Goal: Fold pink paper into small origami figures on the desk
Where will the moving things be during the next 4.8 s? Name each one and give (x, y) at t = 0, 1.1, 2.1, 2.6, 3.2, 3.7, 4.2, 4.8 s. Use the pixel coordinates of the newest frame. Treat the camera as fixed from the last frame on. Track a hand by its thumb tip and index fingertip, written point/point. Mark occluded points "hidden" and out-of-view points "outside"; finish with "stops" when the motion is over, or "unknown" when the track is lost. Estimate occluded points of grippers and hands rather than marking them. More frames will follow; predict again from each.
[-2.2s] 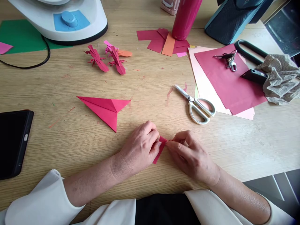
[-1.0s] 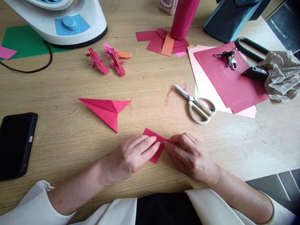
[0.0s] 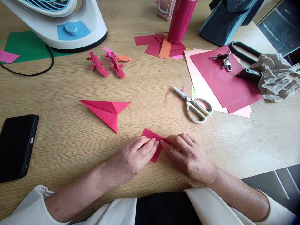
small folded pink paper: (155, 143) (156, 143) (153, 149) (147, 127) (145, 124) (150, 123) (151, 126) (147, 123)
left hand: (146, 153)/(157, 145) (145, 154)/(158, 144) (159, 142)/(156, 138) (155, 116)/(149, 116) (148, 115)/(146, 118) (149, 125)/(153, 128) (150, 127)/(153, 131) (145, 116)/(141, 124)
right hand: (169, 150)/(160, 144) (173, 151)/(167, 146) (180, 144)/(172, 140) (154, 130)/(156, 126) (143, 121)/(149, 125) (153, 123)/(150, 125) (153, 124)/(148, 126) (143, 127)/(150, 131)

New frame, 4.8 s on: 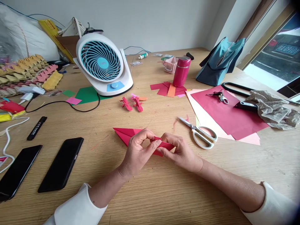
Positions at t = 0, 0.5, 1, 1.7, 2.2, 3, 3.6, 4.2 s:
small folded pink paper: (161, 146) (161, 144) (156, 143) (151, 146) (146, 145) (143, 152) stops
white-handled scissors: (197, 131) (197, 131) (197, 131) (196, 130) (185, 137) (182, 159) stops
left hand: (160, 140)/(156, 146) (163, 140)/(165, 144) (157, 139)/(155, 144) (156, 137)/(154, 139) (154, 138)/(152, 138) (154, 144)/(155, 144) (153, 146)/(154, 145) (153, 147)/(154, 147)
right hand: (158, 149)/(163, 152) (157, 147)/(162, 150) (161, 141)/(161, 138) (198, 134)/(203, 134) (187, 143)/(188, 145) (182, 173)/(182, 172) (181, 170)/(184, 172) (181, 170)/(185, 172)

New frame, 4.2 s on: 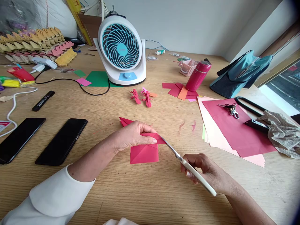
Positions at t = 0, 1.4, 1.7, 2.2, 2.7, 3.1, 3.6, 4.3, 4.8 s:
small folded pink paper: (146, 148) (145, 150) (146, 150) (146, 150) (146, 150) (148, 150) (149, 149) (161, 151) (163, 146)
white-handled scissors: (184, 162) (183, 162) (183, 161) (183, 160) (183, 159) (183, 159) (187, 145) (198, 137) (198, 137)
left hand: (159, 144)/(159, 144) (159, 148)/(160, 146) (159, 148)/(161, 146) (160, 147)/(160, 145) (160, 148)/(162, 146) (160, 147)/(161, 146) (162, 146)/(161, 145) (168, 141)/(166, 142) (167, 137)/(168, 139)
right hand: (182, 174)/(184, 177) (179, 171)/(185, 174) (179, 167)/(186, 174) (180, 168)/(186, 174) (179, 166)/(185, 172) (181, 166)/(186, 170) (187, 151)/(192, 155) (177, 146)/(173, 144) (170, 142)/(167, 144)

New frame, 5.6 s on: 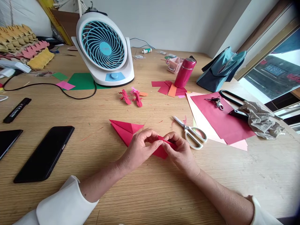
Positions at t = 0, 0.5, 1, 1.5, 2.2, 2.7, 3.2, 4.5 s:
left hand: (163, 141)/(160, 142) (162, 142)/(159, 144) (161, 138)/(158, 145) (159, 135)/(160, 140) (162, 143)/(166, 142) stops
right hand: (161, 142)/(164, 143) (159, 146)/(160, 148) (159, 147)/(161, 150) (158, 146)/(159, 149) (161, 145)/(160, 149) (159, 146)/(158, 151) (159, 146)/(157, 150) (160, 146)/(159, 151)

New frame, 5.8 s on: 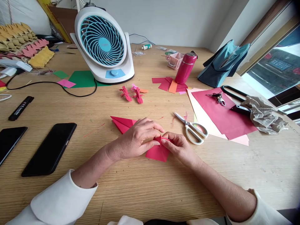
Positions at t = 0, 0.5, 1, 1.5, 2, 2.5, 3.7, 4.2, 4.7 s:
small folded pink paper: (158, 150) (160, 147) (160, 147) (161, 143) (161, 144) (161, 144) (160, 148) stops
left hand: (160, 142)/(162, 142) (158, 137)/(158, 140) (159, 139)/(160, 140) (163, 141)/(163, 138) (162, 140)/(161, 141) (163, 140)/(158, 142) (164, 140)/(159, 143) (163, 137)/(158, 142) (159, 128)/(152, 141)
right hand: (160, 139)/(161, 146) (161, 139)/(163, 145) (156, 147)/(162, 148) (159, 144)/(163, 147) (158, 144)/(165, 150) (157, 145)/(165, 150) stops

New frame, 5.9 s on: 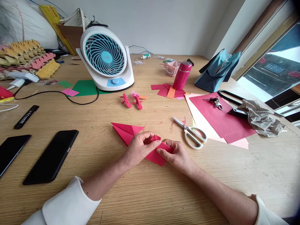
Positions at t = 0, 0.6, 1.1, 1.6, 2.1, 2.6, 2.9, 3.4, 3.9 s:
small folded pink paper: (157, 151) (158, 149) (158, 142) (161, 145) (158, 154) (158, 154) (158, 151) stops
left hand: (161, 141)/(154, 146) (163, 142)/(159, 143) (158, 137)/(154, 138) (152, 139)/(155, 144) (150, 151)/(153, 154) (152, 159)/(154, 161) (155, 160)/(154, 162) (156, 158)/(153, 163) (153, 156)/(154, 159)
right hand: (156, 150)/(163, 154) (155, 150)/(163, 153) (159, 146)/(160, 146) (167, 146)/(163, 145) (161, 163)/(159, 157) (162, 162)/(163, 160) (163, 160)/(163, 160) (165, 156)/(161, 158) (166, 154)/(164, 158)

